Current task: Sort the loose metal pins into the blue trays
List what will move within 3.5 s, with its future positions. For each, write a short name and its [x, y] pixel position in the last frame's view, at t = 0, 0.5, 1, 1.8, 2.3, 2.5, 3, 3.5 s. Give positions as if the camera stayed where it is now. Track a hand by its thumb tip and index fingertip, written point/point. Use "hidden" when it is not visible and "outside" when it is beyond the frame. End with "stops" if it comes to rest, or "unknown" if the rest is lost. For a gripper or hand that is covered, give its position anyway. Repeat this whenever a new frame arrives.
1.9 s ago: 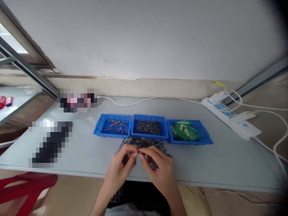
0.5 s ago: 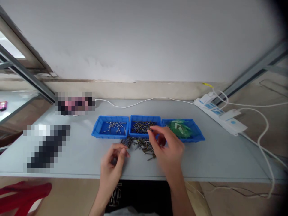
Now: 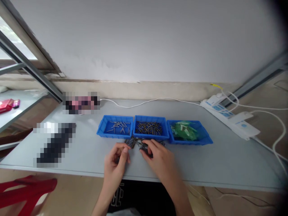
left hand: [126, 147]/[128, 150] [128, 147]/[131, 152] [129, 147]/[132, 152] [137, 154]/[141, 156] [135, 153]/[139, 152] [136, 154]/[139, 155] [136, 153]/[140, 154] [137, 155]/[139, 156]
right hand: [143, 146]/[142, 145] [143, 146]/[142, 149] [140, 148]/[139, 152] [143, 154]/[139, 151] [144, 154]/[139, 151] stops

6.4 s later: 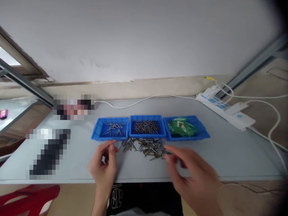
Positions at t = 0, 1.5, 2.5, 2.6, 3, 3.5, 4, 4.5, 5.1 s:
silver metal pin: hidden [139, 151] [133, 149] [119, 143] hidden hidden hidden hidden hidden
left hand: [112, 145]/[114, 143] [138, 152]/[140, 153] [128, 150]/[129, 148] [116, 144]/[117, 141] [110, 142]/[114, 137] [133, 153]/[138, 150] [136, 152]/[140, 151] [134, 152]/[137, 152] [137, 153]/[139, 154]
right hand: [166, 158]/[163, 154] [144, 154]/[142, 153] [145, 154]/[141, 155] [145, 153]/[141, 155] [142, 152]/[139, 153] [142, 151]/[140, 153] [144, 150]/[142, 152] [145, 155]/[140, 146] [143, 154]/[138, 148]

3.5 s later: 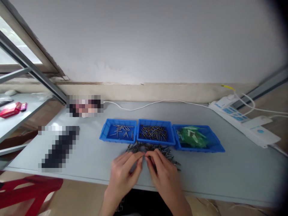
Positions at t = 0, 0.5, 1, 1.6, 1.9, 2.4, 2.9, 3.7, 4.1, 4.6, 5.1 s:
silver metal pin: [144, 156] [146, 155] [145, 155] [147, 159] [146, 157] [118, 134] hidden hidden hidden hidden hidden
dark metal pin: hidden hidden hidden hidden hidden hidden [139, 160] [145, 163] [143, 159] [145, 155] [147, 155]
left hand: [140, 158]/[145, 155] [143, 158]/[147, 157] [140, 157]/[144, 157] [143, 159]/[146, 160] [139, 156]/[142, 156] [117, 140]/[118, 136] [125, 151]/[129, 149] [146, 163]/[149, 166] [140, 160]/[149, 159] [144, 156]/[151, 153] [144, 156]/[153, 150]
right hand: [149, 157]/[146, 159] [151, 156]/[148, 158] [152, 162]/[148, 152] [149, 161]/[145, 154] [151, 161]/[146, 154] [145, 158]/[141, 155] [142, 160]/[138, 158] [149, 164]/[147, 166] [150, 162]/[147, 159] [151, 161]/[147, 156] [153, 160]/[148, 157]

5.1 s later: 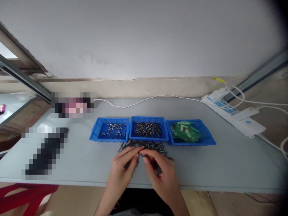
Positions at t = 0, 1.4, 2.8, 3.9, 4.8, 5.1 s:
metal pin: hidden hidden [131, 152] [139, 161] [142, 159] [142, 157]
left hand: [137, 154]/[146, 148] [113, 148]/[120, 152] [114, 147]/[121, 151] [137, 158]/[139, 169] [139, 159]/[140, 160] [138, 158]/[139, 158]
right hand: [146, 158]/[140, 155] [131, 153]/[128, 150] [133, 155]/[131, 151] [141, 162]/[138, 158] [144, 162]/[140, 155] [144, 162]/[140, 154]

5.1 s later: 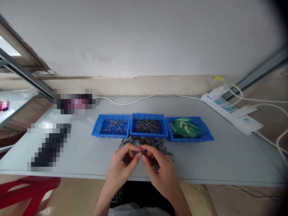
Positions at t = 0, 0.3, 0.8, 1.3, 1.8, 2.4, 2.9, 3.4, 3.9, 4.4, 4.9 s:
dark metal pin: hidden hidden hidden [131, 151] [131, 152] [137, 148] [141, 149] [141, 151] [140, 150] [140, 151] [140, 148]
left hand: [139, 152]/[140, 152] [113, 134]/[114, 131] [118, 145]/[122, 144] [115, 143]/[119, 145] [116, 142]/[120, 144] [132, 150]/[136, 147] [139, 152]/[147, 143] [137, 152]/[142, 153] [138, 151]/[143, 153] [138, 151]/[142, 153] [138, 150]/[142, 150]
right hand: [144, 156]/[141, 149] [145, 155]/[140, 149] [133, 153]/[131, 147] [132, 152]/[131, 151] [134, 152]/[132, 151] [140, 149]/[138, 149] [145, 149]/[144, 151] [147, 155]/[144, 148] [144, 152]/[139, 146] stops

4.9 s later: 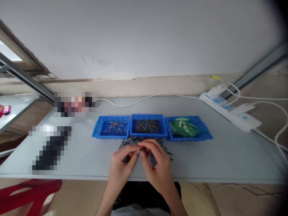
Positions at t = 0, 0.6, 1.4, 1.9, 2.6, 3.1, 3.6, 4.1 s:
dark metal pin: hidden hidden hidden hidden [132, 150] [138, 148] [140, 151] [140, 149]
left hand: [138, 151]/[142, 151] [134, 149]/[137, 144] [114, 145]/[117, 144] [116, 144]/[120, 144] [118, 144]/[122, 144] [136, 149]/[139, 149] [139, 151]/[142, 153] [138, 151]/[140, 152]
right hand: [145, 152]/[138, 147] [144, 150]/[139, 149] [130, 154]/[128, 147] [133, 154]/[131, 153] [135, 150]/[133, 151] [141, 148]/[139, 151] [142, 154]/[140, 149] [146, 151]/[138, 147]

